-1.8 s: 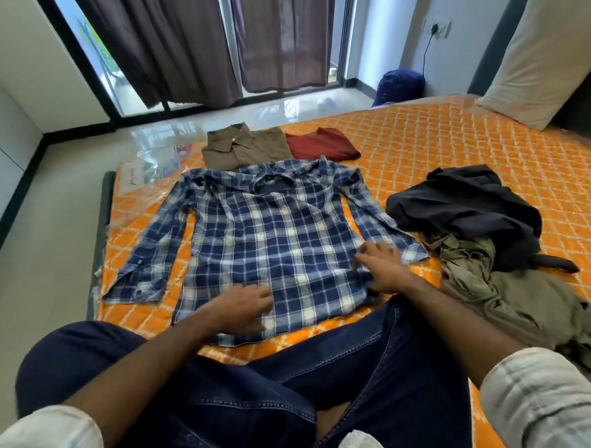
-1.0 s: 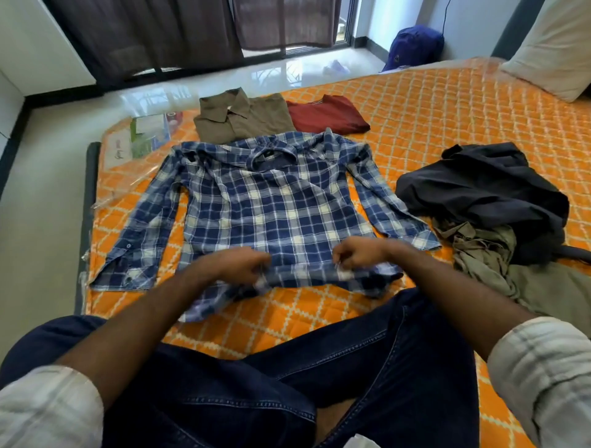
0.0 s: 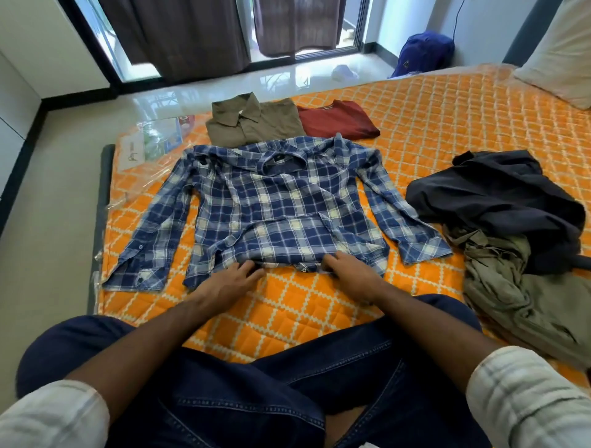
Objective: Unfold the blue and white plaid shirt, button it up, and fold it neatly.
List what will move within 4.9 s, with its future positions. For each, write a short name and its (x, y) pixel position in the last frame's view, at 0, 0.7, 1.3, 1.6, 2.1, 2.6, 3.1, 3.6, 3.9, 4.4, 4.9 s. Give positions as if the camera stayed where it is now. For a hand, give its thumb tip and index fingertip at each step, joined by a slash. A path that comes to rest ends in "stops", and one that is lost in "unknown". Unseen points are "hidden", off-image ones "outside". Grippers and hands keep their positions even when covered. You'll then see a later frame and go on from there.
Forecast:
left hand: (240, 284)/(264, 266) (232, 238)/(242, 231) (235, 268)/(246, 262) (237, 297)/(238, 287) (205, 289)/(199, 282) (205, 306)/(191, 297) (311, 325)/(310, 291) (302, 279)/(304, 278) (313, 274)/(315, 282) (294, 290)/(293, 304) (318, 309)/(328, 298)
right hand: (337, 276)/(326, 270) (269, 274)/(273, 275) (284, 272)/(278, 272) (297, 304)/(301, 297) (302, 304)/(312, 313) (309, 302)/(322, 305) (352, 283)/(341, 268) (327, 278)/(326, 277) (314, 283)/(320, 270) (310, 325)/(304, 312) (356, 282)/(369, 268)

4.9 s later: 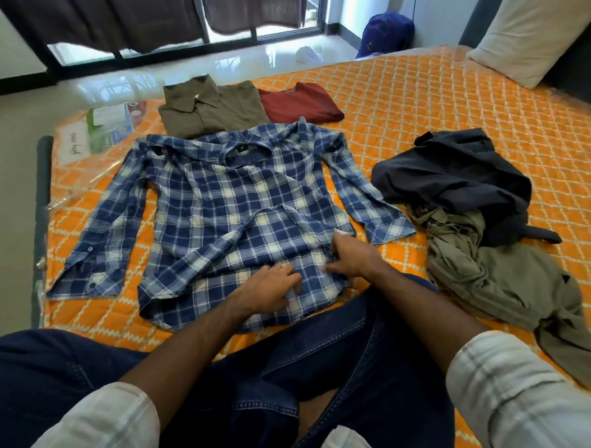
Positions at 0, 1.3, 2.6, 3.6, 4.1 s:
blue and white plaid shirt: (245, 211) (249, 227) (245, 195) (262, 188) (268, 185)
left hand: (288, 298)/(297, 286) (165, 315)/(161, 317) (209, 117)/(208, 116) (295, 152)/(291, 137) (298, 122)/(300, 119)
right hand: (325, 267)/(337, 252) (354, 266)/(351, 271) (256, 113)/(255, 118) (334, 119)/(341, 112) (348, 167)/(356, 151)

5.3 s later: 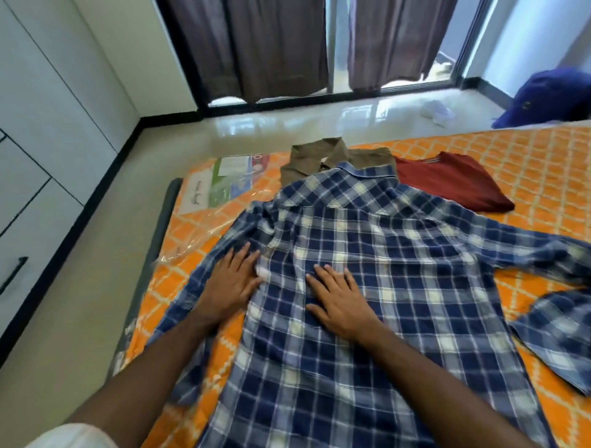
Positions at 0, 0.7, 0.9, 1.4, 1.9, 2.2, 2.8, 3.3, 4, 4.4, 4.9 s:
blue and white plaid shirt: (369, 300) (345, 320) (364, 340) (389, 357) (390, 391) (388, 399) (371, 355) (407, 341) (432, 336) (437, 341) (394, 341)
left hand: (258, 273)/(253, 249) (216, 267)/(220, 249) (230, 300)/(232, 281) outside outside outside outside (515, 337)/(500, 318) (497, 283)/(499, 274) (503, 282)/(505, 275) (454, 270)/(460, 261)
right hand: (305, 304)/(306, 273) outside outside outside outside outside outside outside outside outside outside/(493, 437)

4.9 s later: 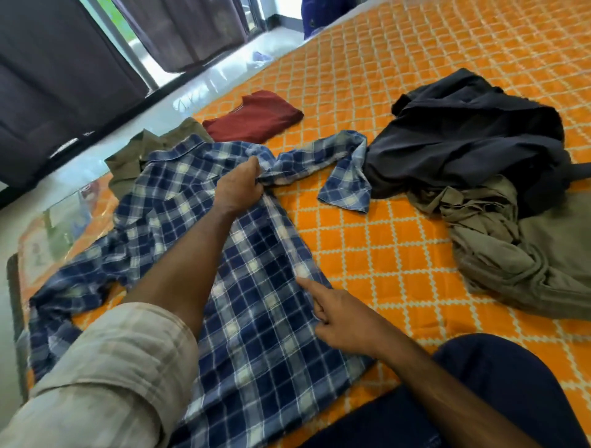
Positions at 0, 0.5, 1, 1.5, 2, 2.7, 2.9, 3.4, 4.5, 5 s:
blue and white plaid shirt: (222, 259) (211, 271) (214, 278) (212, 273) (215, 273) (203, 272) (202, 271) (212, 271) stops
left hand: (255, 184)/(254, 176) (237, 222)/(230, 216) (237, 230)/(228, 222) (236, 228)/(229, 226) (231, 230)/(228, 230) (233, 229)/(226, 226) (230, 222)/(223, 223) (216, 229)/(208, 228) (254, 235)/(257, 242) (239, 260)/(245, 265)
right hand: (317, 324)/(296, 273) (308, 363)/(276, 311) (289, 261)/(278, 258) (233, 168)/(241, 167) (210, 179)/(211, 176) (349, 196)/(347, 185) (362, 176)/(350, 179) (381, 297)/(363, 295) (342, 289)/(331, 265) (299, 281)/(311, 265)

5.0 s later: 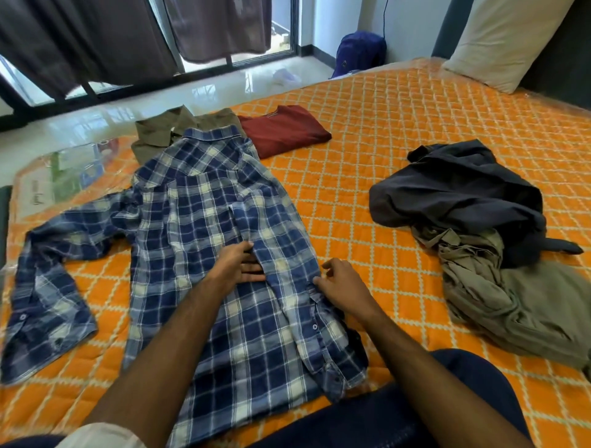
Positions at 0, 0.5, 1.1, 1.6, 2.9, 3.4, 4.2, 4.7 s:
blue and white plaid shirt: (226, 251) (223, 254) (218, 261) (218, 273) (223, 257) (195, 276) (207, 265) (214, 258)
left hand: (256, 246)/(257, 253) (258, 255)/(262, 260) (312, 344)/(297, 333) (286, 382)/(309, 348) (155, 351)/(138, 324) (123, 281)/(119, 275) (125, 242)/(110, 223) (153, 203)/(125, 193)
right hand: (312, 277)/(322, 266) (299, 290)/(311, 284) (314, 326)/(331, 332) (366, 361)/(345, 345) (200, 391)/(200, 356) (87, 415)/(127, 382) (124, 376)/(134, 370) (166, 371)/(162, 336)

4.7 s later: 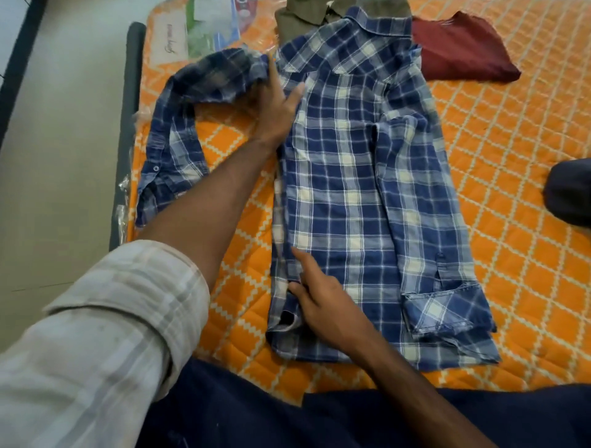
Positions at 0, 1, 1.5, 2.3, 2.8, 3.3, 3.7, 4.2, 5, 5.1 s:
blue and white plaid shirt: (365, 180) (385, 191) (383, 182) (408, 187) (397, 192) (373, 178) (360, 160) (360, 158) stops
left hand: (308, 88)/(276, 66) (373, 113)/(347, 77) (250, 121)/(216, 85) (345, 149)/(352, 177) (321, 212)/(298, 198) (292, 121)/(273, 107) (288, 86)/(268, 75) (298, 65)/(294, 72) (317, 70)/(316, 58) (319, 63)/(313, 59)
right hand: (294, 281)/(294, 243) (369, 291)/(356, 262) (342, 251)/(331, 258) (400, 252)/(378, 251) (391, 329)/(389, 299) (370, 169)/(375, 162) (333, 118)/(351, 113) (349, 114)/(352, 114) (374, 121)/(373, 111) (374, 120)/(375, 113)

